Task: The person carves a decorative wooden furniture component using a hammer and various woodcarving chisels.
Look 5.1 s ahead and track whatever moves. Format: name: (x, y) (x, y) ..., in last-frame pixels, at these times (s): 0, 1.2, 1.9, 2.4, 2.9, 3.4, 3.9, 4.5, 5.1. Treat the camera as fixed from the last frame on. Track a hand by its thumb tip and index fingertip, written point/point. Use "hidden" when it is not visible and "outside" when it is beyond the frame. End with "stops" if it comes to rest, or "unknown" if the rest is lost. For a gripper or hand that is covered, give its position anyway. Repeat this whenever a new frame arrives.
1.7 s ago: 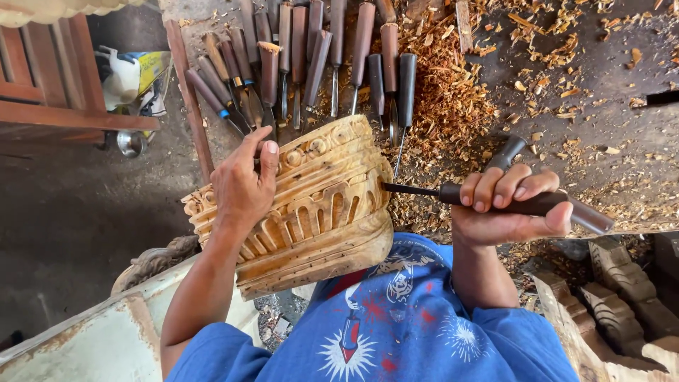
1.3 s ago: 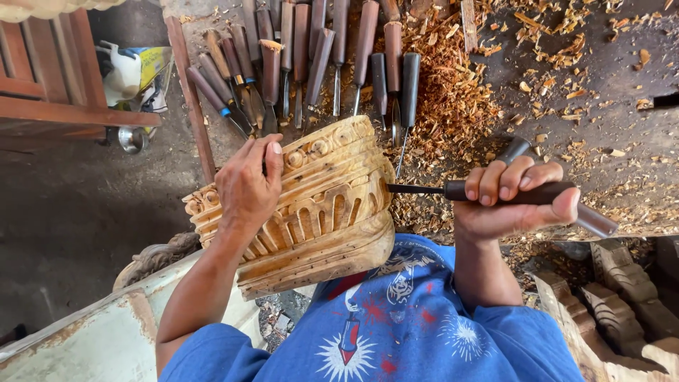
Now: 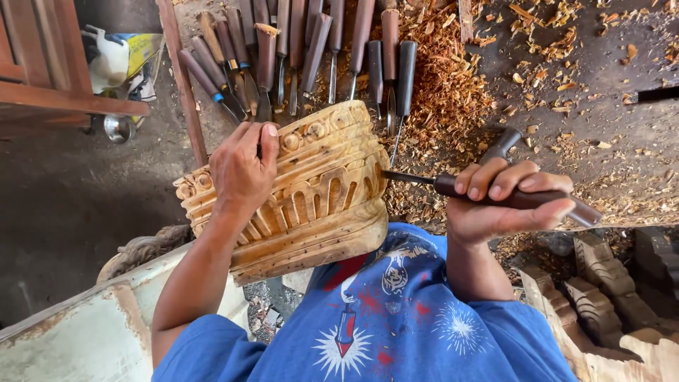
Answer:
dark brown-handled chisel: (480, 191) (476, 196) (480, 185) (480, 189) (500, 191) (480, 198) (471, 203) (480, 191) (478, 198)
right hand: (573, 211)/(525, 188) (570, 221)/(524, 198) (572, 192)/(525, 177) (570, 195)/(524, 181) (603, 212)/(551, 195) (568, 215)/(527, 196) (547, 212)/(514, 196) (557, 194)/(529, 183) (556, 213)/(525, 196)

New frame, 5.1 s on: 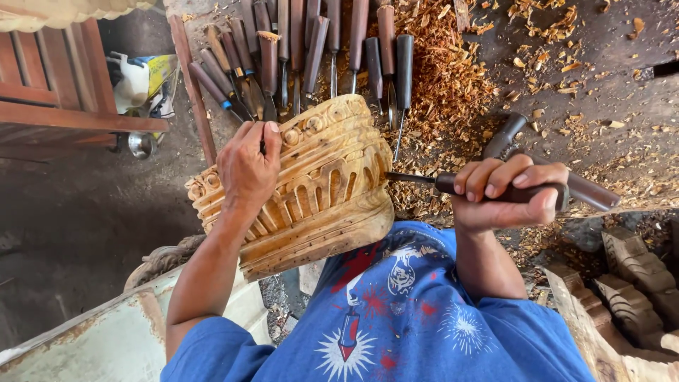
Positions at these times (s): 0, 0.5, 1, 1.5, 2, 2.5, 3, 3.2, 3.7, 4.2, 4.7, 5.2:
dark brown-handled chisel: (477, 187) (490, 186) (476, 194) (537, 176) (411, 84) (414, 83) (428, 93) (475, 76) (389, 92) (382, 94) (417, 89) (289, 94)
left hand: (271, 127)/(271, 134) (271, 124)/(271, 134) (268, 123)/(269, 132) (268, 120)/(268, 133) (263, 123)/(264, 135) (268, 120)/(267, 134) (268, 123)/(266, 139) (269, 124)/(269, 137) (270, 125)/(270, 135) (273, 127)/(273, 139) (271, 127)/(271, 136) (330, 141)/(322, 118)
right hand: (557, 196)/(525, 182) (583, 190)/(546, 185) (557, 212)/(523, 192) (654, 175)/(575, 151) (467, 16)/(412, 15) (472, 28)/(413, 29) (481, 48)/(435, 37) (530, 40)/(469, 48) (402, 62)/(391, 45) (391, 70)/(372, 54) (454, 18)/(413, 24) (275, 111)/(289, 108)

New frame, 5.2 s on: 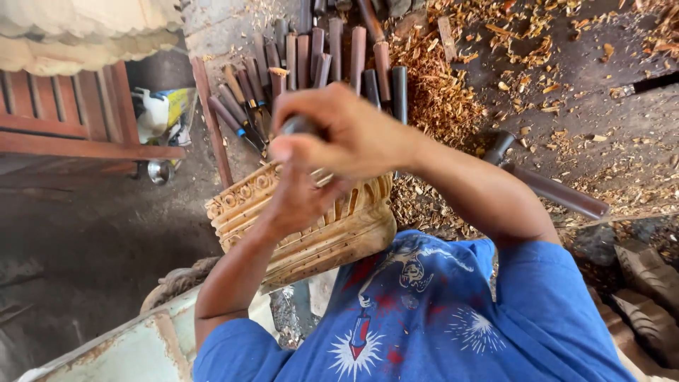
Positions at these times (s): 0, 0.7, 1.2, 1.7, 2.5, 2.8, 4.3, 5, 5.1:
dark brown-handled chisel: (302, 133) hidden hidden hidden hidden (211, 169) hidden hidden hidden
left hand: (338, 168)/(330, 148) (348, 177)/(342, 165) (335, 176)/(326, 164) (328, 173)/(316, 160) (312, 162)/(293, 149) (256, 158)/(235, 149) (339, 74)/(333, 72) (317, 97)/(301, 74) (310, 94)/(294, 71)
right hand: (291, 147)/(303, 143) (214, 247)/(228, 192) (202, 269)/(266, 229) (145, 286)/(216, 247) (208, 234)/(258, 187) (383, 175)/(378, 146) (421, 159)/(437, 157) (456, 154)/(457, 156) (458, 154)/(457, 155)

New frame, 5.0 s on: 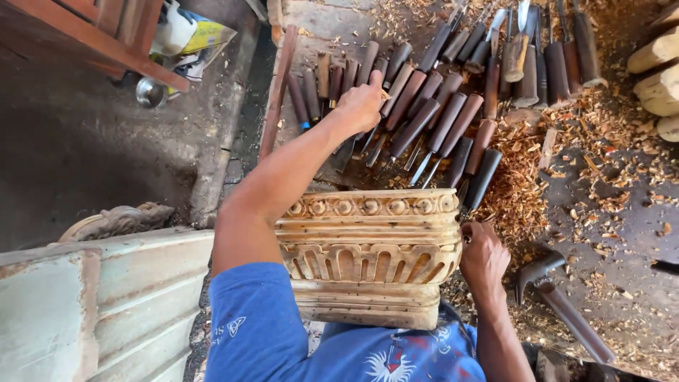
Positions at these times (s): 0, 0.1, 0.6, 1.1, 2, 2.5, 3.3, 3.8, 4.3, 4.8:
reddish-brown-handled narrow gouge: (458, 127) (458, 127) (458, 127) (458, 127) (471, 115) (522, 117) outside outside outside (625, 345)
left hand: (374, 113)/(371, 85) (369, 107)/(366, 77) (420, 133)/(424, 95) (414, 119)/(407, 85) (446, 148)/(437, 151) (456, 148)/(454, 146) (446, 254)/(443, 241) (452, 266)/(443, 255) (463, 158)/(459, 145) (414, 168)/(408, 158)
right hand: (468, 231)/(468, 232) (471, 232)/(468, 232) (461, 233)/(468, 229) (462, 232)/(461, 240) (452, 237)/(456, 247) (489, 236)/(494, 234) (559, 279)/(553, 274) (555, 313)/(548, 308) (615, 309)/(602, 297) (566, 333)/(555, 310)

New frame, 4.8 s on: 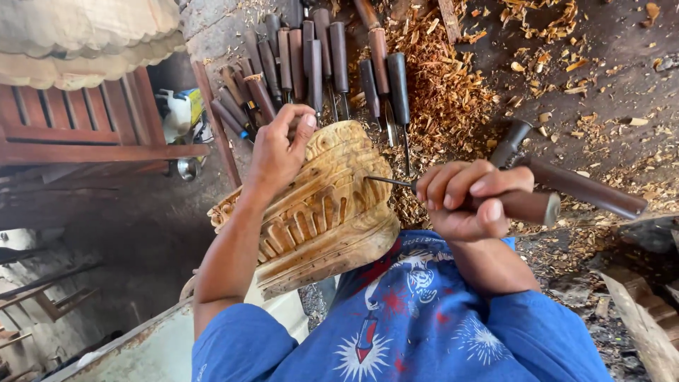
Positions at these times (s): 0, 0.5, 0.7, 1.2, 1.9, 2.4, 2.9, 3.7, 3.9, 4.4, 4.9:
reddish-brown-handled narrow gouge: (483, 198) (477, 182) (498, 178) (478, 203) (501, 134) (427, 97) (410, 78) stops
left hand: (314, 121)/(312, 114) (321, 129)/(319, 120) (321, 128)/(318, 118) (322, 125)/(321, 116) (326, 119)/(326, 110) (335, 120)/(334, 113) (300, 64)/(303, 59) (330, 72)/(314, 62) (339, 72)/(319, 46) (343, 74)/(325, 63) (357, 90)/(349, 96)
right hand: (496, 206)/(486, 185) (499, 172)/(482, 168) (529, 165)/(505, 161) (499, 210)/(488, 190) (534, 100)/(528, 86) (429, 101)/(456, 53) (426, 113)/(434, 96) (431, 120)/(450, 89) (430, 123)/(451, 84) (429, 127)/(448, 89) (421, 129)/(437, 99)

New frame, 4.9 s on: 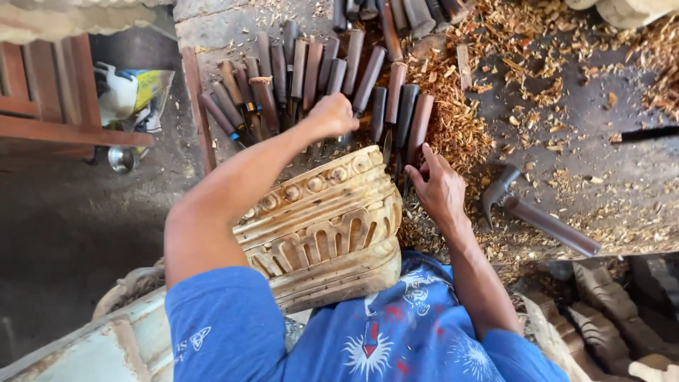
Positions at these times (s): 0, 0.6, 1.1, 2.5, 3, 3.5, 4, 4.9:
gray-brown-handled flat chisel: (368, 81) (403, 112) (381, 145) (382, 126) (378, 125) (386, 127) (401, 142) (258, 188)
left hand: (354, 123)/(346, 127) (405, 194)/(397, 173) (389, 199)/(379, 180) (395, 191)/(388, 176) (381, 190)/(383, 168) (388, 193)/(389, 183) (391, 202)/(385, 189) (328, 206)/(318, 196)
right hand: (409, 170)/(426, 147) (427, 154)/(456, 91) (404, 149)/(378, 99) (376, 116)/(385, 85) (373, 121)/(385, 86) (380, 125)/(390, 87) (399, 131)/(410, 93) (372, 254)/(382, 214)

